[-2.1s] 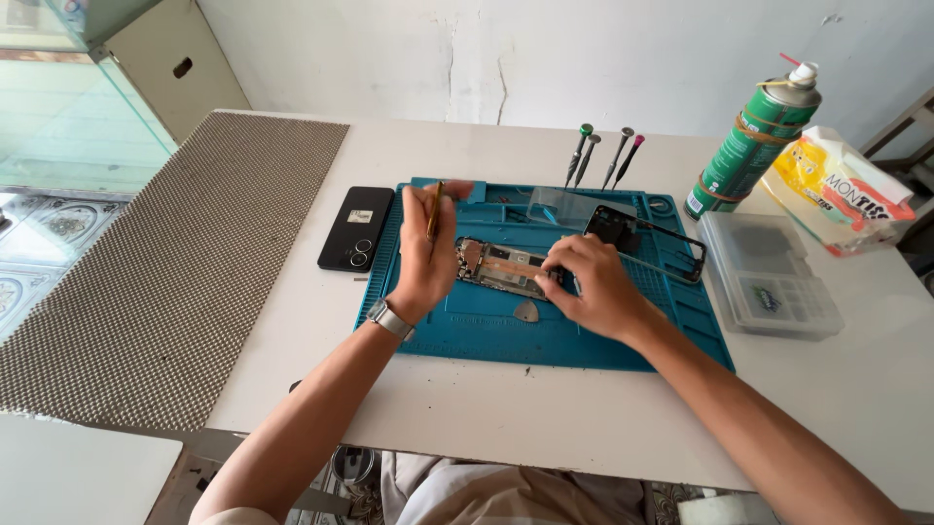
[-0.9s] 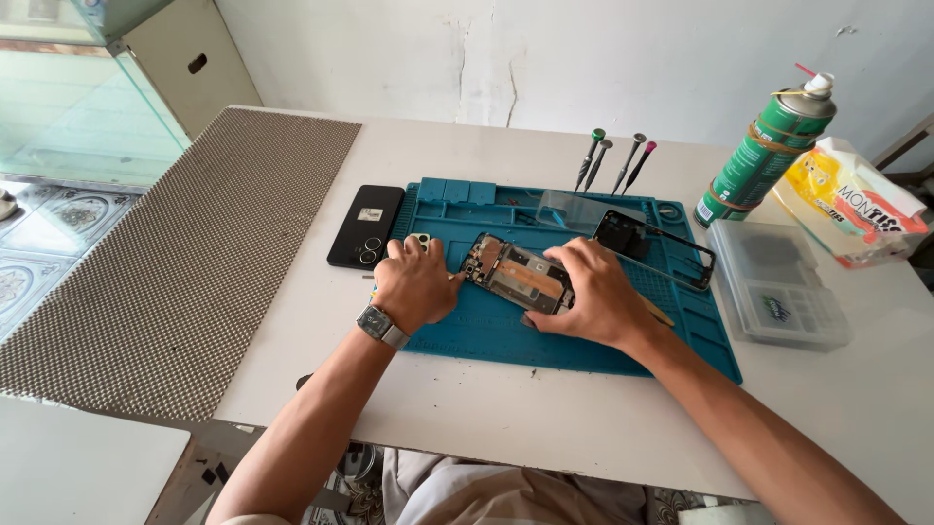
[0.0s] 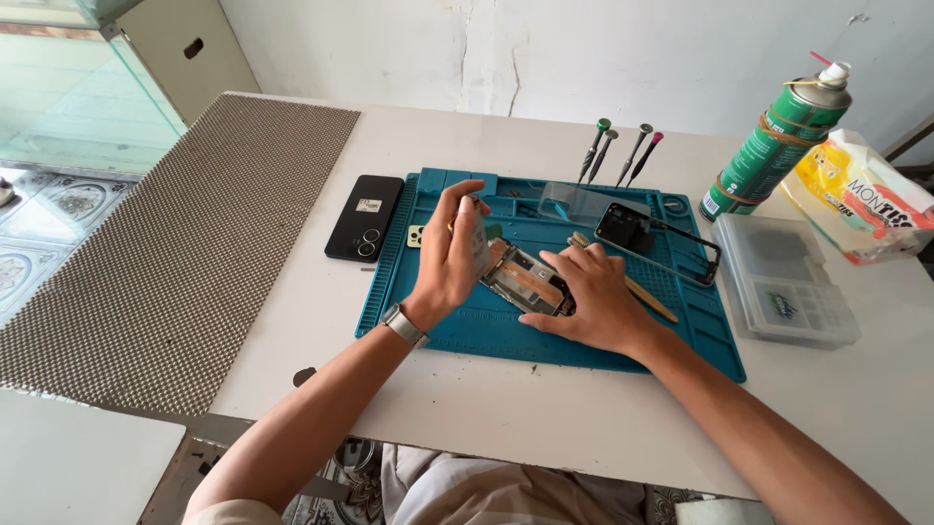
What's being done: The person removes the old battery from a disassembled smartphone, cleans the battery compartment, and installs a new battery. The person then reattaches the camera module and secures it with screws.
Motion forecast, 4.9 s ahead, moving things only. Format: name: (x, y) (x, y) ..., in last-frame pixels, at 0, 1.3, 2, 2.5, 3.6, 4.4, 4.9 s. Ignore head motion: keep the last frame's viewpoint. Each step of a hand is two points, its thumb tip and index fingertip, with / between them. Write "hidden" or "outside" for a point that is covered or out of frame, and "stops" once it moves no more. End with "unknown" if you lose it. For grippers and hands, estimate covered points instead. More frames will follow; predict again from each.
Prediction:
opened smartphone chassis: (522, 279) (517, 300) (531, 293) (528, 308) (527, 291) (502, 273) (505, 275)
phone battery with yellow edges: (479, 242) (531, 282) (570, 244) (542, 267) (535, 258) (506, 277) (509, 275)
left hand: (469, 205)/(481, 188) (517, 271)/(522, 263) (512, 320)/(516, 301) (508, 312)/(513, 304) (509, 304)/(513, 298) (481, 261)/(480, 260) (480, 263)/(480, 262)
right hand: (525, 322)/(545, 257) (534, 318)/(554, 293) (557, 272)/(585, 256) (529, 295)/(557, 276) (536, 290)/(541, 261) (521, 301)/(510, 270) (515, 301)/(516, 279)

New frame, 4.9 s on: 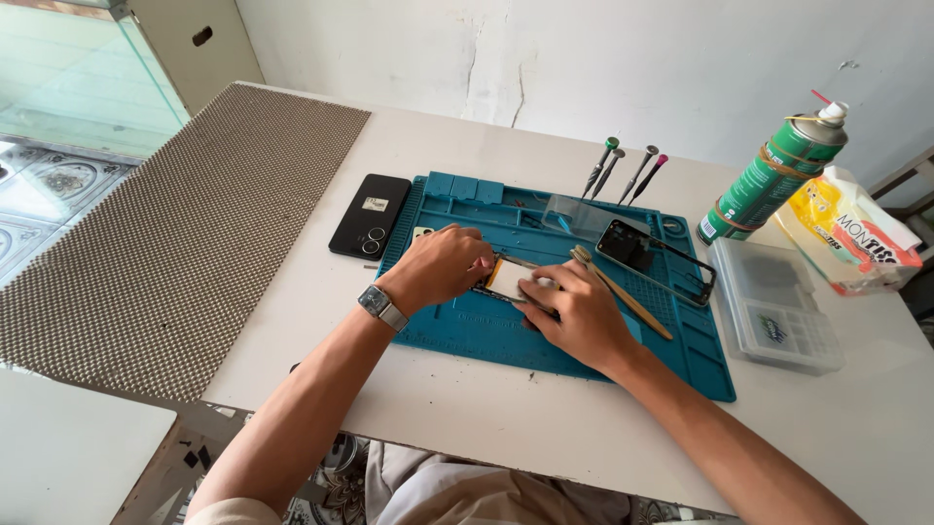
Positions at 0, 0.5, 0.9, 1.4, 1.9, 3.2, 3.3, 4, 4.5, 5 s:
opened smartphone chassis: (511, 280) (519, 280) (518, 283) (526, 284) (528, 292) stops
phone battery with yellow edges: (515, 280) (528, 278) (524, 273) (553, 251) (545, 259) (545, 265) (545, 268) (537, 285) (533, 291) (532, 292)
left hand: (486, 266)/(487, 265) (483, 270)/(486, 266) (479, 272)/(487, 271) (514, 272)/(506, 251) (511, 297)/(508, 293) (524, 297)/(519, 294) (524, 298)/(519, 295) (518, 315)/(521, 305) (518, 327)/(543, 261) (515, 322)/(541, 259)
right hand: (520, 307)/(522, 285) (530, 306)/(557, 274) (538, 288)/(548, 276) (581, 247)/(585, 245) (570, 258)/(566, 260) (569, 259)/(560, 261) (566, 260)/(559, 264) (554, 273)/(550, 262) (555, 276)/(548, 264) (562, 266)/(550, 262)

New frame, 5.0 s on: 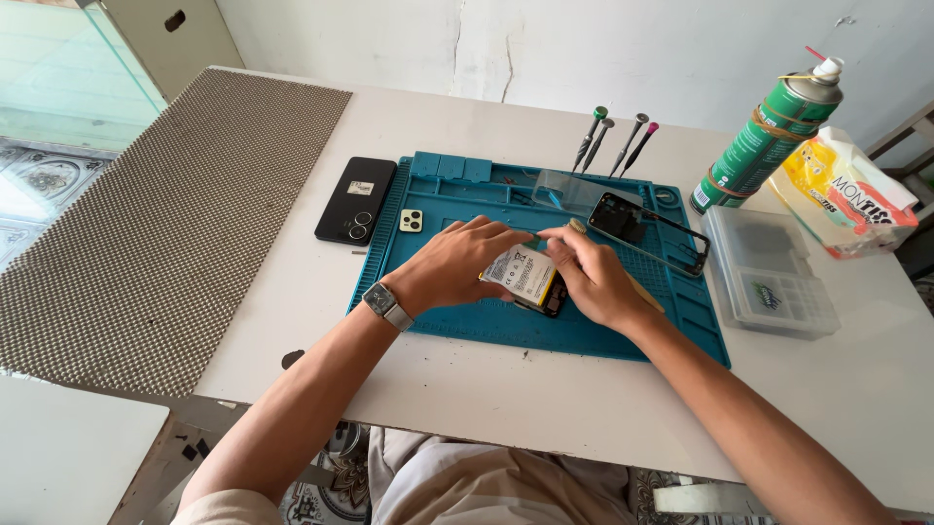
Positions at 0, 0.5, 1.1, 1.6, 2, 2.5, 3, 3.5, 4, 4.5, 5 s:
opened smartphone chassis: (518, 277) (518, 277) (513, 277) (511, 275) (509, 273) (511, 268) (534, 227) (522, 245) (537, 269) stops
phone battery with yellow edges: (521, 273) (520, 274) (517, 275) (518, 277) (516, 274) (523, 274) (546, 238) (528, 254) (537, 282) (532, 288) (534, 289)
left hand: (505, 304)/(529, 239) (505, 304)/(527, 249) (508, 306)/(503, 243) (497, 297)/(491, 242) (481, 235)/(495, 220) (469, 209)/(475, 213) (507, 224)/(479, 211) (529, 240)/(531, 245) (549, 276)/(545, 267) (553, 285)/(540, 278) (553, 285)/(542, 277)
right hand: (550, 245)/(539, 241) (548, 247)/(542, 238) (543, 251)/(540, 240) (527, 283)/(533, 252) (529, 285)/(535, 253) (522, 306)/(536, 248) (538, 268)/(564, 218) (545, 253)/(553, 220) (568, 246)/(555, 263) (563, 252)/(561, 279) (569, 247)/(558, 274)

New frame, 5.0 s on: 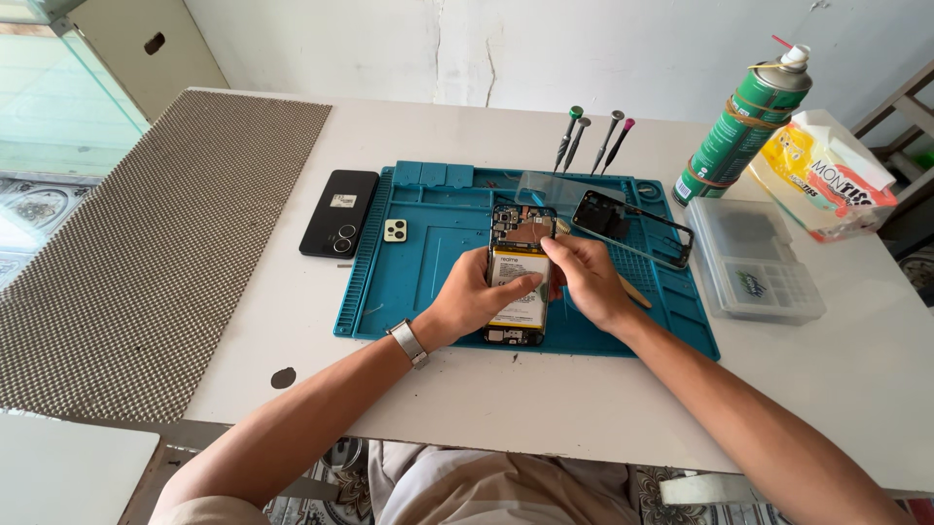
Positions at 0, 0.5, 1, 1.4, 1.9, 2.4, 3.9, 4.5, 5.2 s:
right hand: (550, 245)/(542, 272) (545, 247)/(540, 274) (548, 248)/(537, 268) (553, 244)/(548, 275) (547, 244)/(544, 275) (546, 244)/(535, 240) (552, 243)/(551, 268) (547, 247)/(555, 276) (543, 258)/(532, 254)

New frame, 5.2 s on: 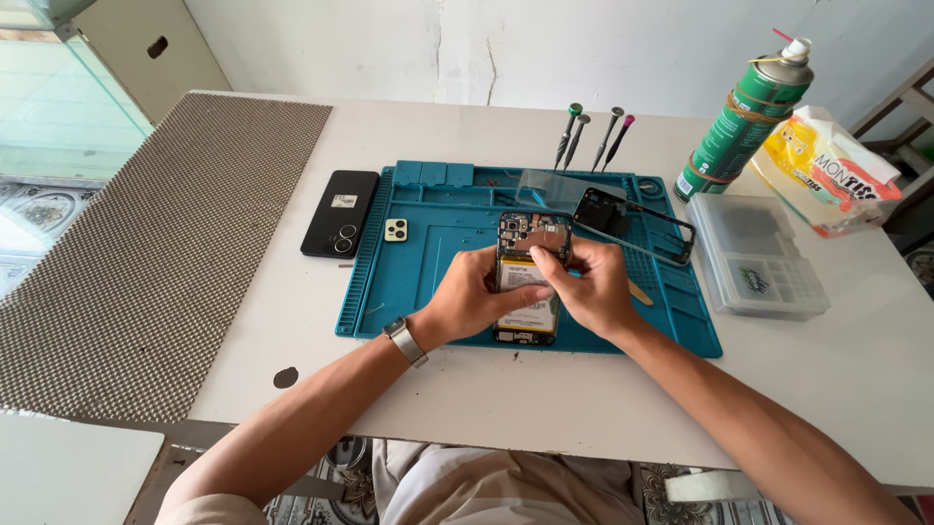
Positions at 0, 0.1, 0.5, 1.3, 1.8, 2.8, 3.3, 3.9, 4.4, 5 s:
opened smartphone chassis: (530, 277) (527, 275) (431, 198) (448, 198) (458, 197) (466, 221) (472, 229) (472, 232) stops
phone battery with yellow edges: (527, 295) (526, 292) (440, 209) (461, 204) (471, 204) (481, 226) (486, 234) stops
black phone mid-frame: (633, 226) (633, 226) (633, 226) (633, 226) (633, 226) (633, 226) (629, 220) (622, 220) (615, 213) (563, 190)
left hand: (543, 298)/(532, 278) (539, 289)/(530, 274) (443, 191)/(437, 192) (449, 199)/(446, 204) (461, 204)/(457, 206) (458, 203)/(458, 208) (461, 208)/(470, 208) (464, 210)/(468, 210) (443, 200)/(474, 205) (402, 196)/(478, 198)
right hand: (541, 256)/(530, 252) (550, 246)/(542, 264) (579, 217)/(563, 254) (511, 294)/(514, 287) (506, 297)/(520, 279) (626, 211)/(636, 182) (641, 200)/(642, 201) (645, 201)/(639, 186) (639, 192)/(633, 170) (607, 189)/(604, 172)

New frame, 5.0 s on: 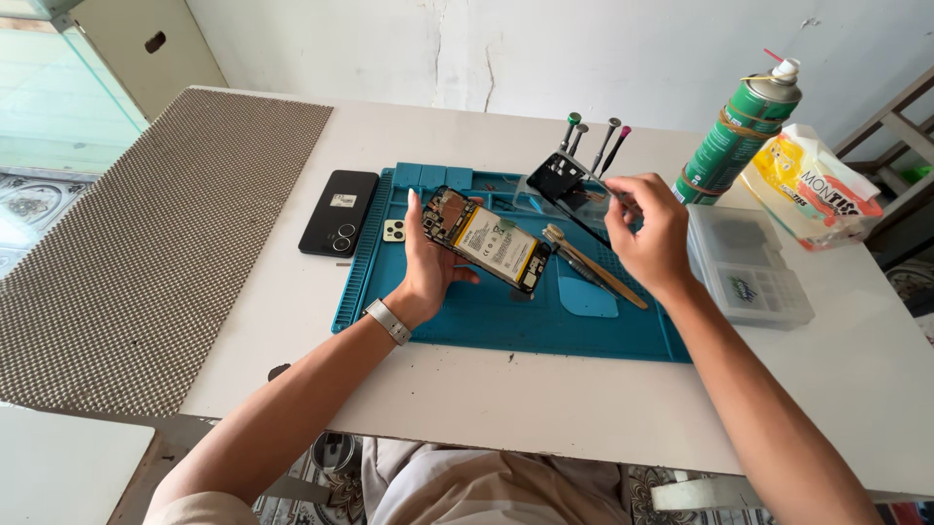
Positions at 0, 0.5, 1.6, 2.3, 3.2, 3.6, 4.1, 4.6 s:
opened smartphone chassis: (483, 239) (489, 245) (488, 256) (494, 261) (497, 263) (502, 262) (494, 267) (494, 267)
phone battery with yellow edges: (495, 245) (501, 254) (504, 266) (507, 274) (512, 275) (515, 275) hidden hidden
black phone mid-frame: (581, 197) (509, 231) (517, 239) (518, 241) (514, 239) (519, 232) (511, 243) (512, 245)
left hand: (410, 198)/(484, 203) (425, 202)/(490, 208) (445, 210)/(512, 233) (457, 217)/(515, 236) (460, 221)/(512, 236) (464, 224)/(515, 238) (462, 223)/(515, 247) (461, 223)/(508, 220)
right hand: (612, 200)/(610, 183) (534, 251)/(538, 247) (518, 269)/(504, 246) (519, 276)/(502, 256) (524, 273)/(506, 256) (526, 267)/(516, 253) (523, 285)/(495, 263) (522, 284)/(499, 263)

